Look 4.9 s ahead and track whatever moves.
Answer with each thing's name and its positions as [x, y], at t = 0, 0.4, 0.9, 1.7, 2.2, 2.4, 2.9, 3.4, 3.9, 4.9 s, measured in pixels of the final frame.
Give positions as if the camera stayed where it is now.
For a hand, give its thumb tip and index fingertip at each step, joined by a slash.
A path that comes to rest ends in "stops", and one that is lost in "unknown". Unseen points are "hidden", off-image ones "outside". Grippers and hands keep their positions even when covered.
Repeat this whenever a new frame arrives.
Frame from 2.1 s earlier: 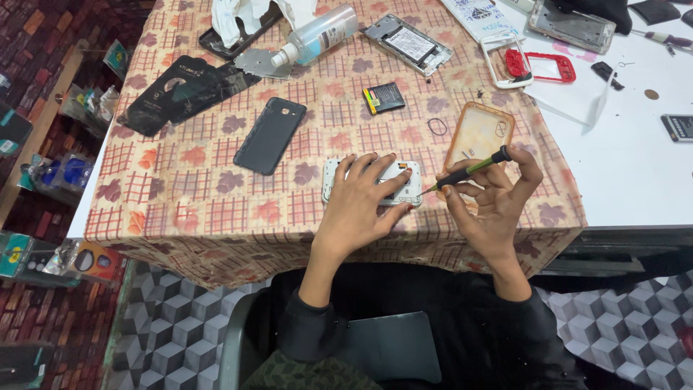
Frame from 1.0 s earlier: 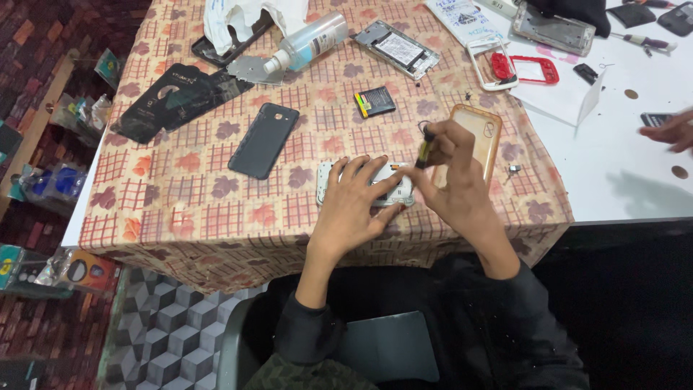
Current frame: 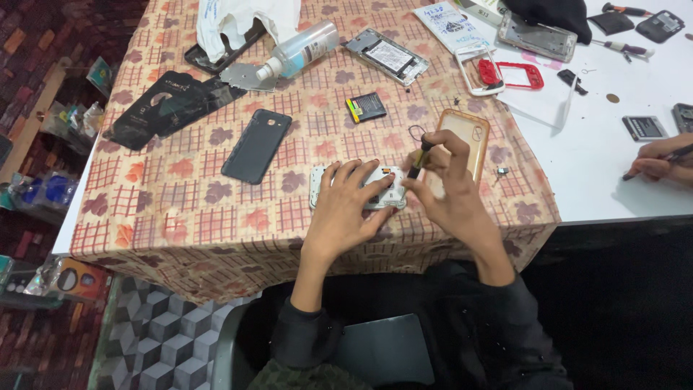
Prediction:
black and green screwdriver: [417, 165] [415, 177] [399, 174] [502, 149] [495, 169] [490, 168] [476, 157] [455, 166] stops
left hand: [391, 211]/[391, 178] [392, 211]/[389, 178] [392, 211]/[390, 182] [391, 213]/[388, 179] [389, 214]/[386, 179] [389, 215]/[388, 180] [374, 215]/[397, 204] [391, 217]/[389, 198] stops
right hand: [405, 184]/[429, 141] [409, 190]/[429, 155] [384, 186]/[403, 147] [474, 161]/[546, 128] [476, 182]/[539, 143] [472, 181]/[531, 143] [451, 172]/[520, 134] [433, 180]/[494, 138] stops

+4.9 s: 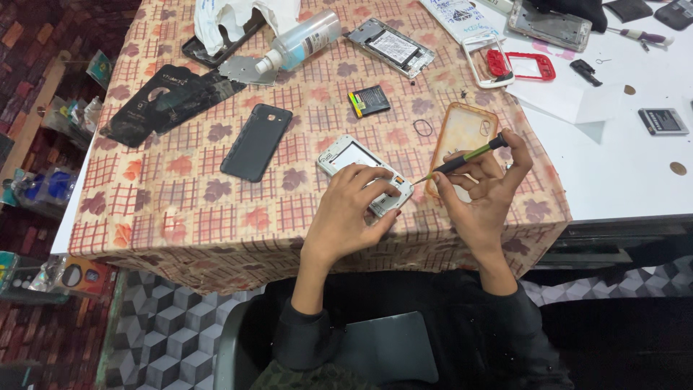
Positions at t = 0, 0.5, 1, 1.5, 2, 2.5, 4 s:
black and green screwdriver: [460, 161] [460, 161] [461, 163] [460, 163] [460, 162] [460, 162] [436, 162]
left hand: [393, 214]/[391, 195] [394, 214]/[391, 194] [394, 214]/[391, 195] [395, 214]/[391, 194] [394, 214]/[390, 194] [394, 214]/[393, 188] [404, 214]/[405, 187]
right hand: [439, 176]/[501, 134] [439, 175]/[501, 134] [440, 175]/[503, 136] [439, 175]/[502, 133] [440, 175]/[501, 134] [439, 175]/[500, 134] [422, 178]/[466, 138]

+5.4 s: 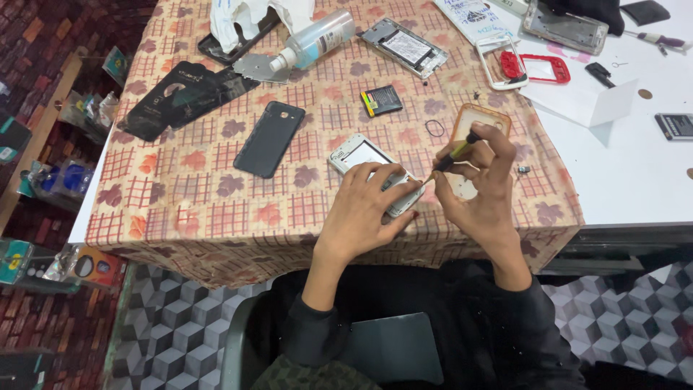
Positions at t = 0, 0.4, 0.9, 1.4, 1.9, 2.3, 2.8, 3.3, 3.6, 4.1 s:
black and green screwdriver: [449, 159] [447, 164] [437, 161] [432, 162] [442, 154] [517, 148] [510, 168] [487, 169] [436, 173] [431, 172]
left hand: [413, 213]/[413, 185] [413, 213]/[416, 185] [410, 214]/[412, 180] [407, 214]/[408, 168] [406, 213]/[405, 167] [382, 212]/[398, 179] [404, 210]/[386, 173] [396, 208]/[384, 170] [378, 216]/[391, 169] [382, 213]/[395, 167]
right hand: [436, 174]/[477, 127] [432, 176]/[473, 138] [425, 171]/[459, 131] [425, 173]/[449, 134] [423, 167]/[466, 124] [498, 163]/[569, 127] [490, 180]/[555, 146] [465, 180]/[538, 144] [418, 188]/[478, 144] [414, 186]/[470, 143]

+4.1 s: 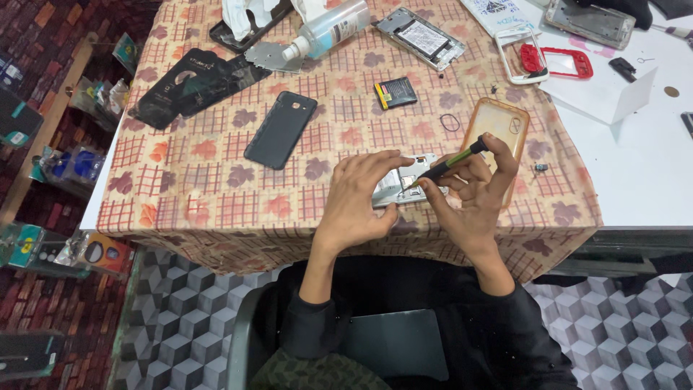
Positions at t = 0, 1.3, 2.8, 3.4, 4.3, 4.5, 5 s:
black and green screwdriver: [443, 168] [462, 162] [452, 164] [457, 153] [430, 133] [430, 132] [424, 131]
white opened smartphone: [392, 181] [400, 173] [402, 174] [400, 174] [409, 174] stops
left hand: [391, 208]/[406, 162] [397, 205]/[388, 137] [391, 184]/[400, 174] [379, 182]/[385, 155] [387, 176]/[380, 149] stops
right hand: [425, 181]/[485, 138] [443, 174]/[511, 148] [436, 178]/[496, 144] [436, 167]/[499, 134] [418, 149]/[467, 107] [417, 149]/[466, 107] [407, 146]/[452, 101]

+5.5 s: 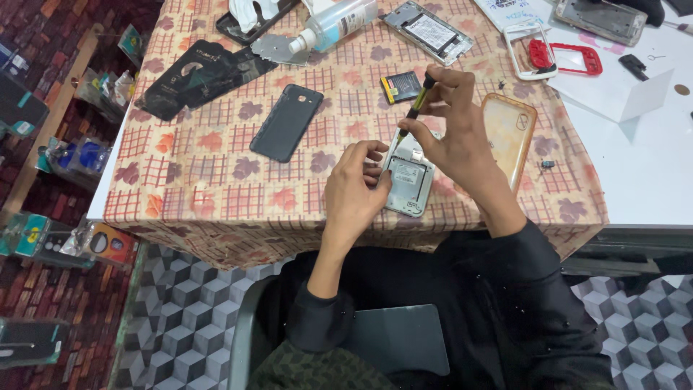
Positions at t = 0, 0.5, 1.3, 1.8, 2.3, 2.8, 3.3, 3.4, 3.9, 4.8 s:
black and green screwdriver: [414, 113] [400, 114] [407, 115] [402, 118] [445, 106] [540, 136] [529, 135] [528, 134] [500, 147] [436, 163]
left hand: [388, 173]/[384, 149] [384, 173]/[379, 149] [384, 173]/[387, 168] [378, 214]/[387, 179] [380, 211]/[379, 193] [391, 209]/[382, 191] [393, 210]/[393, 177] [391, 210]/[394, 170] [388, 199]/[397, 180] [400, 199]/[405, 186]
right hand: [406, 123]/[434, 78] [381, 125]/[413, 77] [390, 131]/[426, 76] [387, 132]/[417, 78] [430, 123]/[466, 84] [515, 146]/[596, 122] [505, 148]/[573, 116] [505, 149]/[574, 115] [477, 159]/[555, 120] [422, 183]/[471, 126]

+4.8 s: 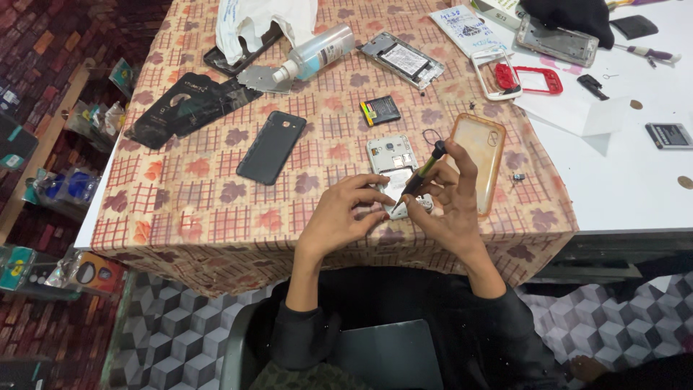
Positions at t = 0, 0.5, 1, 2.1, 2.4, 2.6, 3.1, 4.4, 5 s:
black and green screwdriver: [418, 180] [419, 180] [419, 179] [403, 176] [397, 180] [397, 184] [399, 183] [508, 144] [485, 159]
right hand: [407, 199]/[449, 144] [408, 198]/[452, 143] [408, 198]/[451, 144] [389, 188]/[417, 140] [407, 188]/[411, 143] [404, 192]/[408, 153] [403, 193]/[419, 148] [488, 156]/[555, 124] [472, 170]/[524, 127]

